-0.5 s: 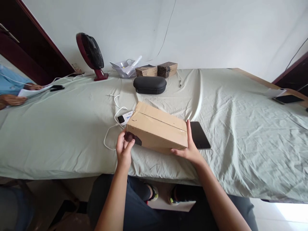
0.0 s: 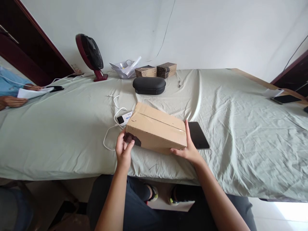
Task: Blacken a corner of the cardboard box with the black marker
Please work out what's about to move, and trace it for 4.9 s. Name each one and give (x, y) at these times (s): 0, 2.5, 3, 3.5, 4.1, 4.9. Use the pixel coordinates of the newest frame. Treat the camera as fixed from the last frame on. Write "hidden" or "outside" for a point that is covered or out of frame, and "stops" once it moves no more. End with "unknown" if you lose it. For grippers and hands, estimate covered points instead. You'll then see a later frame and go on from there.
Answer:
cardboard box with blackened corner: (156, 129) (139, 128) (139, 128) (139, 128) (145, 130) (153, 124)

